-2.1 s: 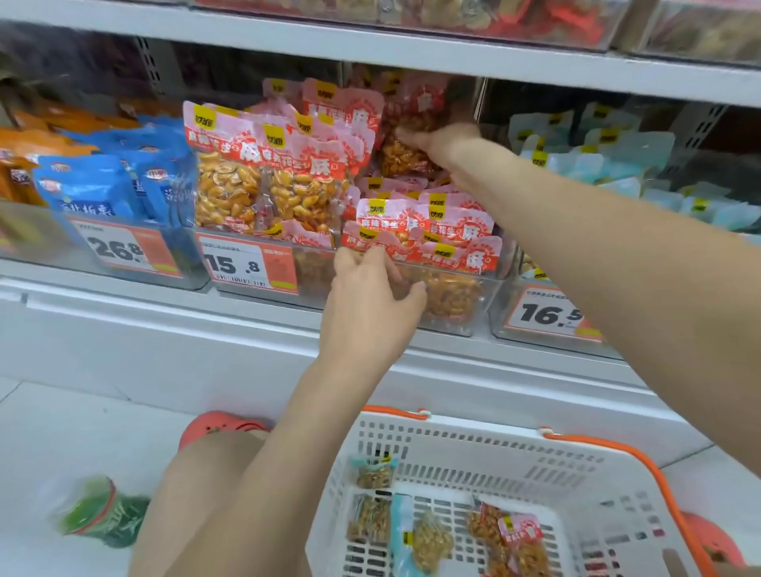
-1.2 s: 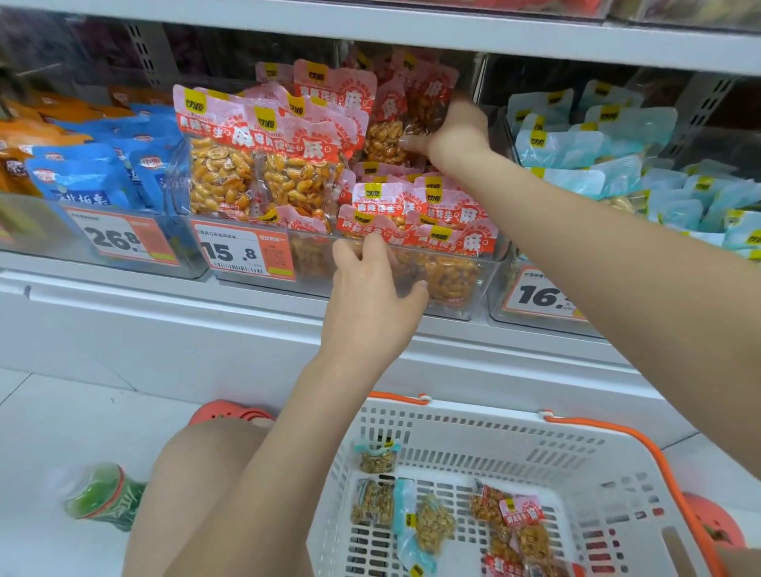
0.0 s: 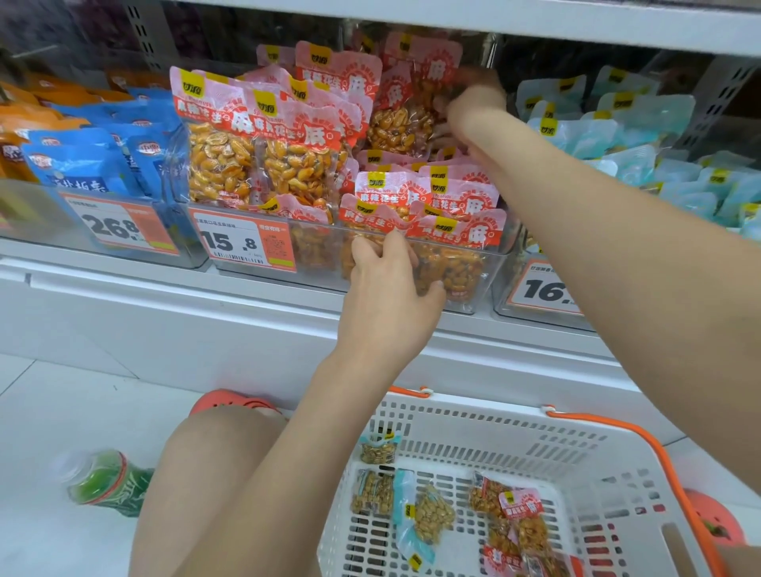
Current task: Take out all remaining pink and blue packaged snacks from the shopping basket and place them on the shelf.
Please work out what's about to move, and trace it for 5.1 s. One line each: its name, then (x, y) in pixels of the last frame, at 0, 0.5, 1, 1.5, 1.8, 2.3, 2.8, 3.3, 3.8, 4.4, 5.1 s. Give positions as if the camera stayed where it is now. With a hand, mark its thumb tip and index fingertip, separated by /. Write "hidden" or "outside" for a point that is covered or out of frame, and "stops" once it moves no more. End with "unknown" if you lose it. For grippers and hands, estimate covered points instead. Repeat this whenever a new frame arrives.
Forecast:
pink peanut snack packet: (410, 95) (405, 111) (411, 110) (411, 110) (411, 110) (411, 110) (411, 110) (411, 110) (411, 110) hidden hidden
pink peanut snack packet: (526, 519) (526, 519) (526, 519) (526, 519) (531, 511) (582, 526) (596, 446) (632, 336) (510, 130) (400, 110) (397, 115)
pink peanut snack packet: (486, 496) (486, 496) (486, 496) (486, 496) (486, 496) (507, 500) (545, 387) hidden hidden hidden hidden
left hand: (439, 275)/(414, 259) (441, 276)/(413, 259) (438, 367)/(431, 356) (410, 539)/(407, 508) (452, 509)/(463, 466) (486, 495)/(491, 478) (546, 407)/(560, 389) (627, 347)/(597, 286) (421, 227)/(401, 267) (404, 253)/(381, 266) (428, 266)/(402, 272)
right hand: (439, 91)/(442, 82) (425, 103)/(450, 97) (521, 344)/(512, 342) (517, 543)/(536, 489) (518, 544)/(554, 492) (553, 541)/(567, 533) (573, 447)/(572, 435) (589, 346)/(616, 309) (487, 122)/(504, 132) (390, 131)/(416, 103) (410, 150)/(435, 117)

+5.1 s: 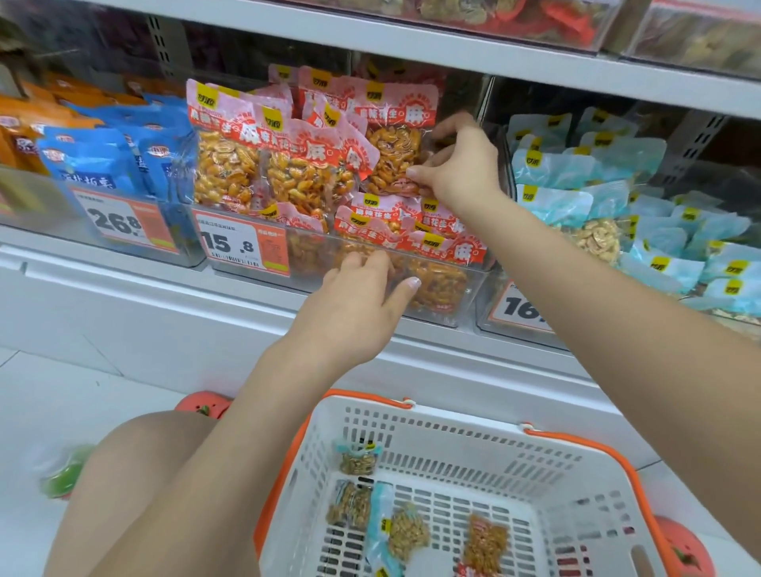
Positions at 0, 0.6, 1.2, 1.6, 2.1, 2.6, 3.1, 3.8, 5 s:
pink peanut snack packet: (395, 137) (397, 116) stops
pair of pink peanut snack packets: outside outside outside outside outside outside (515, 535) (509, 351) (487, 216)
left hand: (414, 277)/(390, 282) (454, 407)/(442, 391) (382, 571)/(382, 529) (403, 555)/(410, 526) outside/(488, 573) outside/(496, 570) (496, 543)/(516, 485) (498, 376)/(469, 311) (472, 262)/(416, 234)
right hand: (405, 170)/(430, 141) (484, 340)/(500, 331) outside/(508, 552) outside outside outside (500, 502)/(494, 523) (514, 355)/(516, 332) (438, 235)/(469, 207)

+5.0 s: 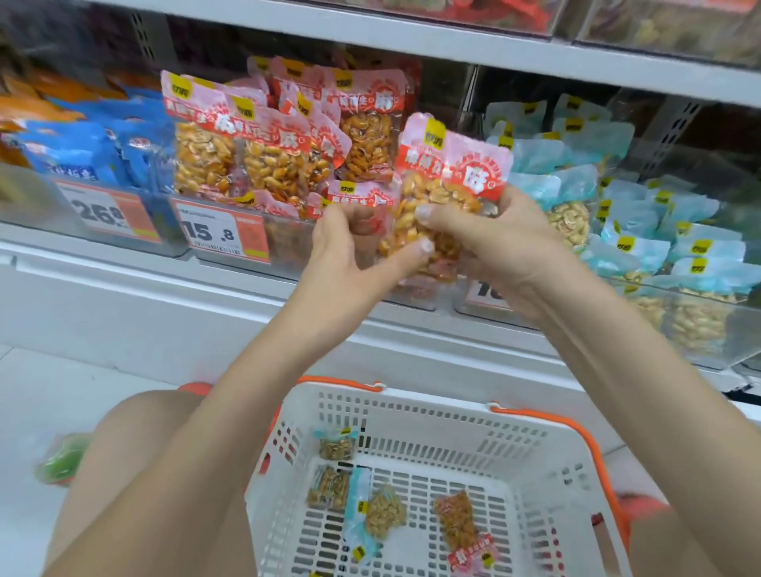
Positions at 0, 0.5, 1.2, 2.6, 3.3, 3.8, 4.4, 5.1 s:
pair of pink peanut snack packets: (445, 196) (353, 150) (343, 158) hidden (345, 150) stops
pink peanut snack packet: (463, 532) (463, 532) (463, 532) (450, 534) (445, 438) (407, 242) (414, 167) (415, 174)
left hand: (431, 240)/(384, 218) (382, 264)/(350, 251) (378, 264)/(345, 245) (375, 540)/(347, 514) (434, 443)/(450, 424) (380, 265)/(376, 261) (363, 244)/(361, 244) (368, 245)/(364, 242)
right hand: (403, 217)/(434, 190) (331, 167)/(358, 134) (344, 169)/(380, 134) (452, 543)/(473, 521) (460, 437)/(459, 439) (405, 242)/(406, 229) (434, 152)/(439, 158) (411, 203)/(427, 130)

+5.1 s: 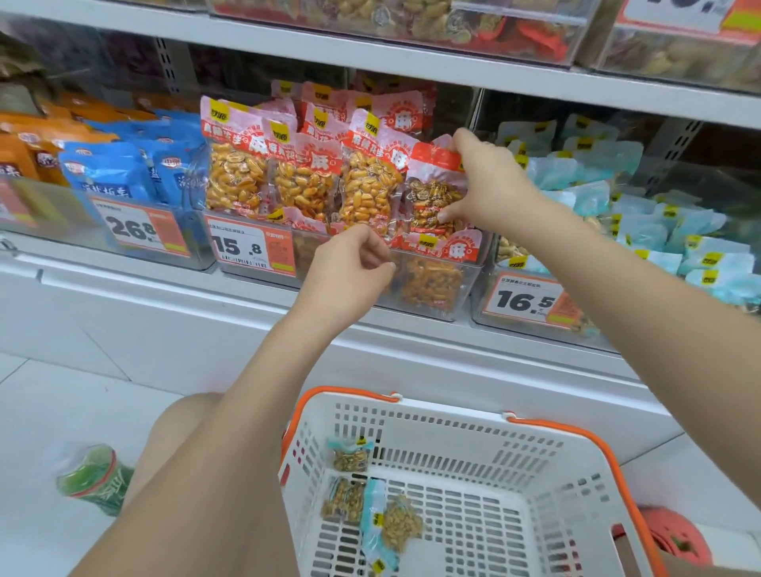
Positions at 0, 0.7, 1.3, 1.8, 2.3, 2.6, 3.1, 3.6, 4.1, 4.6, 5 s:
pink peanut snack packet: (434, 190) (450, 150) (448, 173) (444, 188) (438, 190) (440, 199) (448, 195) stops
light blue peanut snack packet: (352, 501) (352, 501) (352, 501) (352, 501) (352, 501) (352, 501) (352, 501) (352, 501) (365, 508) (406, 462) (489, 334)
light blue peanut snack packet: (396, 529) (396, 529) (396, 529) (396, 529) (396, 529) (396, 529) (396, 529) (396, 529) (392, 549) (474, 473) (610, 360)
left hand: (392, 258)/(389, 255) (462, 234)/(423, 165) (445, 209)/(427, 168) (405, 209)/(378, 199) (409, 225)/(390, 214) (406, 231)/(392, 218) (407, 360)/(413, 354) (328, 532)/(343, 485) (336, 536)/(362, 497) (405, 453)/(414, 459) (480, 329)/(503, 323)
right hand: (431, 218)/(446, 148) (444, 146)/(450, 115) (452, 170)/(453, 154) (446, 175)/(460, 154) (458, 186)/(463, 144) (446, 228)/(444, 183) (473, 370)/(471, 360) (426, 570)/(435, 533) (415, 539)/(394, 501) (464, 504)/(459, 478) (609, 370)/(576, 373)

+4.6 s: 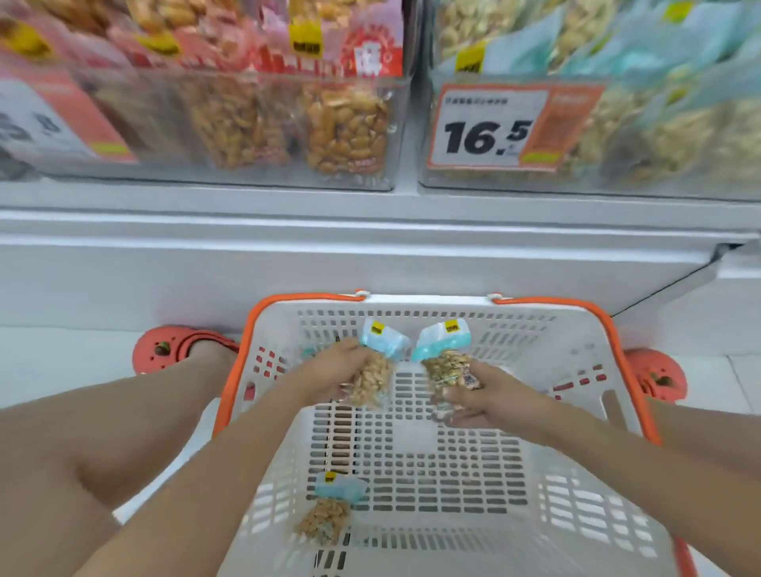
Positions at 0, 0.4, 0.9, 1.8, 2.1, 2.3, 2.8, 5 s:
light blue peanut snack packet: (376, 362) (439, 200) (469, 180) (535, 159) (544, 140) (517, 154) (544, 171) outside
light blue peanut snack packet: (447, 363) (652, 199) (598, 135) (608, 136) (616, 111) (585, 124) (612, 148) outside
left hand: (373, 353)/(384, 358) (424, 195)/(455, 179) (484, 175)/(511, 165) (509, 154)/(538, 131) (520, 76)/(579, 98) (542, 148)/(536, 127) (577, 167)/(536, 136) (515, 155)/(520, 53)
right hand: (439, 395)/(433, 370) (614, 223)/(562, 235) (557, 180)/(502, 174) (544, 202)/(554, 77) (536, 192)/(565, 63) (519, 199)/(563, 41) (550, 222)/(558, 102) outside

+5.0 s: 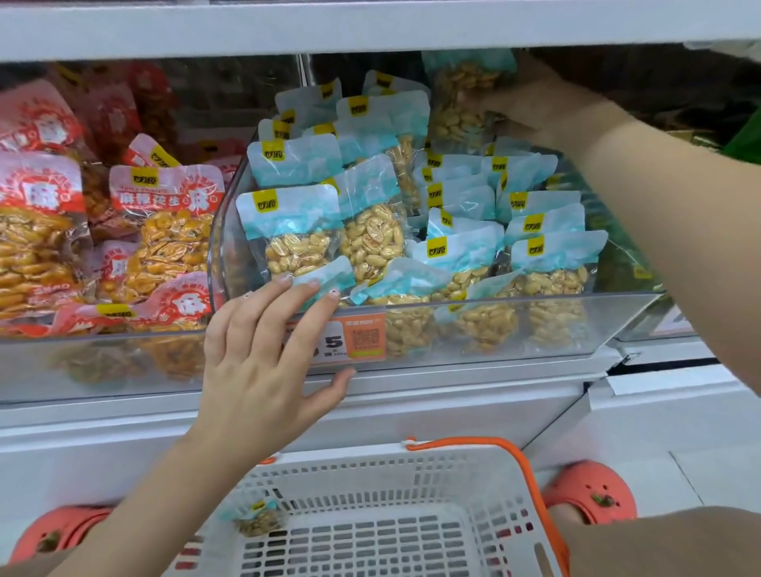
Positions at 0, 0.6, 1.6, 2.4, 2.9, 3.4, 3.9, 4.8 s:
light blue peanut snack packet: (466, 95) (459, 102) (459, 121) stops
light blue peanut snack packet: (476, 93) (468, 100) (467, 118) stops
light blue peanut snack packet: outside outside outside outside outside outside outside (361, 424)
light blue peanut snack packet: (256, 518) (256, 518) (256, 518) (256, 518) (251, 519) (245, 531) (310, 500) (382, 492)
left hand: (348, 348)/(321, 283) (348, 349)/(321, 283) (315, 416)/(328, 376) outside outside outside (269, 522)/(285, 523) (407, 468)/(394, 376)
right hand: (443, 173)/(457, 124) (445, 139)/(448, 105) (467, 215)/(482, 169) outside (261, 533)/(282, 504) (251, 522)/(260, 508) (324, 481)/(322, 477) (365, 368)/(372, 394)

